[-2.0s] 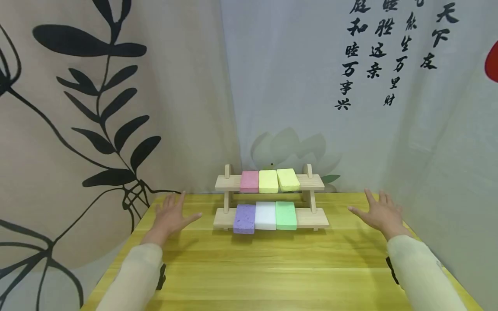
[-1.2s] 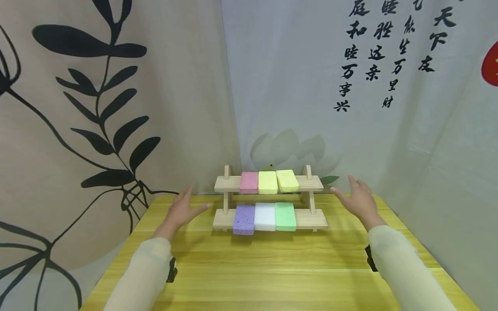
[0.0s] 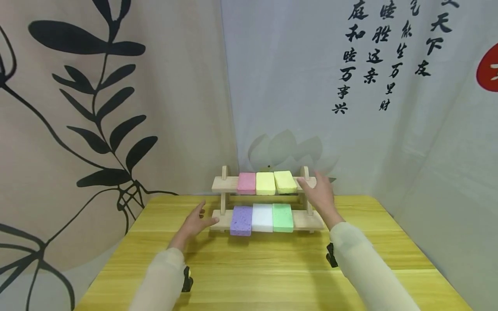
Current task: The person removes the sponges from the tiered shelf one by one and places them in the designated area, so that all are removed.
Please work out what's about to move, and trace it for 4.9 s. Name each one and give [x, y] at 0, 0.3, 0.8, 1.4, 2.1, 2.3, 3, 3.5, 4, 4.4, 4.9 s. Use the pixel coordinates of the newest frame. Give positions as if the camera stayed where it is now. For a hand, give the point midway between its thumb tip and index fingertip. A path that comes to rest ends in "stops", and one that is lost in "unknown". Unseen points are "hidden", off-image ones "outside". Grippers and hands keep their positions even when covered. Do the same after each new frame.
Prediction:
yellow sponge: [285, 181] [285, 181] [285, 181] [284, 182] [285, 182] [285, 181] [288, 183] [297, 181] [316, 181] [335, 183] [343, 192]
left hand: [207, 209] [211, 213] [213, 216] stops
right hand: [303, 174] [294, 177] [288, 182] [283, 185] [283, 185] [283, 185] [287, 186] [297, 185] [316, 188] [335, 190] [343, 198]

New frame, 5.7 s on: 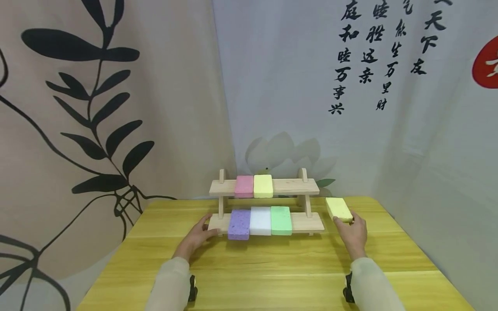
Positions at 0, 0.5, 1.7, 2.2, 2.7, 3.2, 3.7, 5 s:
yellow sponge: [339, 209] [337, 218] [335, 223] stops
right hand: [339, 215] [337, 223] [340, 221] [338, 211] [332, 196] [312, 182] [288, 180] [260, 188]

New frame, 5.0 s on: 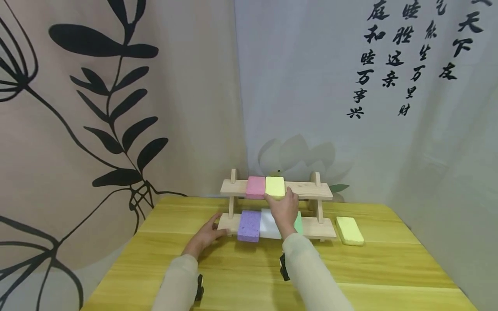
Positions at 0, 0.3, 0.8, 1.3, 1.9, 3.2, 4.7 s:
yellow sponge: [275, 187] [275, 187] [278, 188] [293, 188] [328, 187] [379, 210] [376, 231]
right hand: [272, 191] [270, 191] [273, 191] [290, 191] [327, 191] [377, 213] [374, 230]

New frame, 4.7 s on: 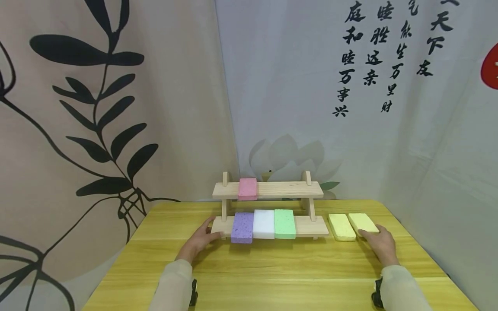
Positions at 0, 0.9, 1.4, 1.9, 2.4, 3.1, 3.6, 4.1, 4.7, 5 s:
right hand: [364, 225] [363, 215] [354, 203] [338, 192] [319, 187] [274, 188] [254, 192] [247, 192] stops

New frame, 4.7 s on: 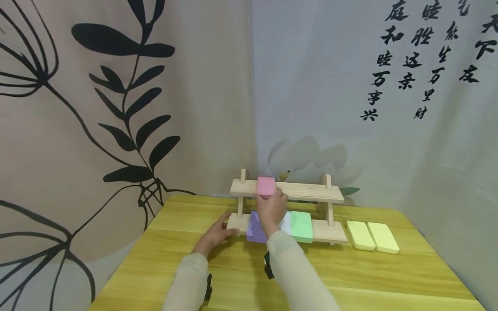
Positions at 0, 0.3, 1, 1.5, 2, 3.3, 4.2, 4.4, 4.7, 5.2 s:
pink sponge: [266, 187] [267, 187] [276, 186] [288, 192] [317, 194] [387, 200] [411, 226] [412, 230] [414, 234] [409, 238]
right hand: [261, 192] [262, 192] [273, 190] [287, 196] [317, 199] [386, 206] [411, 231] [412, 234] [413, 236] [411, 240]

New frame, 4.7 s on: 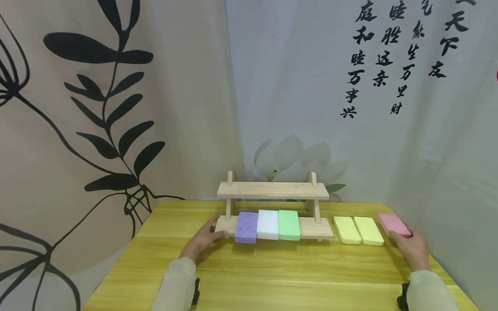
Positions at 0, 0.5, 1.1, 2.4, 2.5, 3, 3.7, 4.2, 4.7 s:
right hand: [396, 228] [394, 232] [392, 226] [351, 212] [347, 212] [328, 214] [296, 223] [288, 227] [289, 228]

